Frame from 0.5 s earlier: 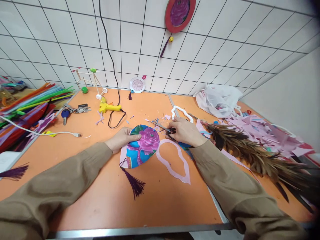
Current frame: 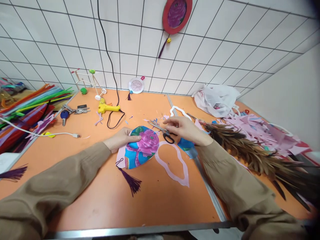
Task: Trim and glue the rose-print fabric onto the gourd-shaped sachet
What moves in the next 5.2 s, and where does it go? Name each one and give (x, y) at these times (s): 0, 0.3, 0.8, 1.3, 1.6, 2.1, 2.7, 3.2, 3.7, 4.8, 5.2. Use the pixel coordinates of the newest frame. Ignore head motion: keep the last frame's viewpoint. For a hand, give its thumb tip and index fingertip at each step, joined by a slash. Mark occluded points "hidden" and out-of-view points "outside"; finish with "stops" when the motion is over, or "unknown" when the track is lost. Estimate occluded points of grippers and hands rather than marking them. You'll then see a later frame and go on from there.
rose-print fabric piece: (142, 146) (142, 152) (146, 141) (158, 121) (160, 112) (154, 125) (148, 125) (147, 126) (141, 124) stops
black-handled scissors: (163, 131) (163, 131) (163, 131) (163, 131) (163, 131) (163, 131) (163, 131) (163, 131) (163, 131) (163, 124) (160, 128)
left hand: (145, 138)/(141, 142) (146, 144)/(140, 146) (142, 149)/(134, 155) (138, 125)/(135, 126) (143, 111)/(149, 112) (138, 113)/(146, 118) (137, 114)/(139, 114) (142, 114)/(143, 119) (146, 121)/(145, 118) (143, 116)/(139, 117) (144, 116)/(141, 117)
right hand: (165, 126)/(163, 126) (144, 139)/(146, 136) (152, 127)/(151, 129) (164, 117)/(167, 120) (173, 105)/(174, 109) (161, 116)/(162, 120) (156, 119)/(158, 122) (155, 120)/(158, 124) (171, 126)/(174, 127) (160, 130)/(159, 128) (159, 131)/(156, 134)

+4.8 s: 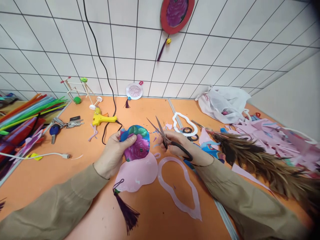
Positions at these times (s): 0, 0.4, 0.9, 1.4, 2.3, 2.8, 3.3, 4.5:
rose-print fabric piece: (136, 143) (137, 144) (140, 148) (140, 150) (139, 149) (136, 147) (132, 142) (139, 148)
black-handled scissors: (165, 139) (162, 146) (162, 146) (162, 147) (165, 147) (165, 146) (166, 145) (164, 150)
left hand: (141, 136)/(137, 135) (143, 136)/(139, 135) (147, 140)/(144, 141) (147, 141)/(145, 142) (146, 141)/(144, 141) (140, 134)/(139, 133) (136, 130)/(134, 130) (146, 138)/(137, 136)
right hand: (162, 150)/(161, 146) (161, 157)/(158, 155) (161, 155)/(160, 156) (161, 156)/(162, 157) (160, 158)/(167, 158) (161, 157)/(169, 158) (162, 155)/(169, 157) (162, 164)/(166, 161)

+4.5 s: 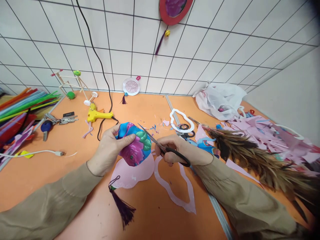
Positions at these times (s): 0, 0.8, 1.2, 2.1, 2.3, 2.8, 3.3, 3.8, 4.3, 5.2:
rose-print fabric piece: (134, 145) (135, 146) (135, 145) (133, 146) (132, 146) (131, 147) (132, 147) (132, 148) (134, 151) (136, 153)
left hand: (142, 134)/(133, 132) (142, 136)/(135, 133) (140, 132)/(135, 132) (137, 133)/(133, 132) (137, 133)/(133, 132) (137, 133)/(132, 132) (139, 134)/(136, 133) (139, 137)/(137, 134) (142, 140)/(139, 138) (142, 137)/(141, 144)
right hand: (158, 161)/(162, 158) (159, 160)/(164, 156) (159, 159)/(164, 156) (160, 160)/(169, 157) (161, 161)/(169, 158) (161, 163)/(169, 158) (166, 164)/(165, 157) (167, 163)/(165, 159) (162, 164)/(162, 158) (160, 163)/(158, 159)

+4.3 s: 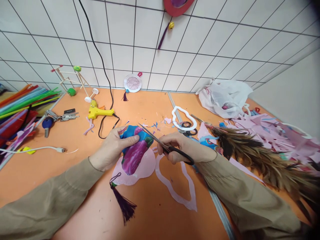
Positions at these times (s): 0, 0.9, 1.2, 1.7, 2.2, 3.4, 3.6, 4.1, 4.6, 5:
rose-print fabric piece: (135, 148) (137, 150) (138, 150) (137, 151) (137, 150) (137, 150) (137, 151) (139, 135) (141, 137) (142, 155)
black-handled scissors: (163, 146) (159, 145) (159, 145) (158, 144) (159, 140) (160, 146) (160, 142) (169, 130) (169, 129) (166, 128)
left hand: (143, 137)/(141, 135) (144, 134)/(142, 141) (144, 133)/(141, 142) (144, 133)/(142, 140) (145, 134)/(140, 141) (145, 134)/(142, 140) (144, 134)/(142, 140) (134, 126)/(136, 124) (133, 124)/(140, 126) (145, 134)/(141, 141)
right hand: (164, 162)/(164, 156) (162, 161)/(160, 157) (160, 162)/(158, 156) (160, 160)/(160, 156) (158, 155)/(161, 153) (159, 165)/(163, 155) (157, 158)/(163, 152) (168, 138)/(170, 130) (166, 136)/(169, 130) (160, 140)/(160, 131)

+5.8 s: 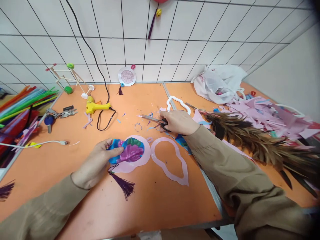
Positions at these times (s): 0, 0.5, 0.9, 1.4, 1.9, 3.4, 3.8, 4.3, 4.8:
rose-print fabric piece: (127, 151) (143, 178) (142, 176) (141, 177) (132, 159) (128, 159) (128, 156) (132, 150) (142, 143)
pink gourd-shaped sachet base with tassel: (133, 156) (133, 156) (133, 156) (133, 156) (132, 161) (127, 143) (125, 139) (130, 138) (135, 141)
left hand: (127, 147)/(123, 145) (142, 169)/(138, 173) (140, 169)/(136, 172) (140, 167)/(138, 171) (131, 149)/(127, 148) (129, 133)/(128, 136) (125, 129)/(125, 133) (131, 130)/(129, 138) (132, 131)/(136, 139)
right hand: (161, 128)/(163, 120) (161, 130)/(161, 121) (157, 129)/(156, 128) (144, 145)/(145, 141) (144, 142)/(147, 143) (142, 147)/(150, 151) (142, 151)/(147, 152) (149, 143)/(146, 148) (145, 128)/(145, 133)

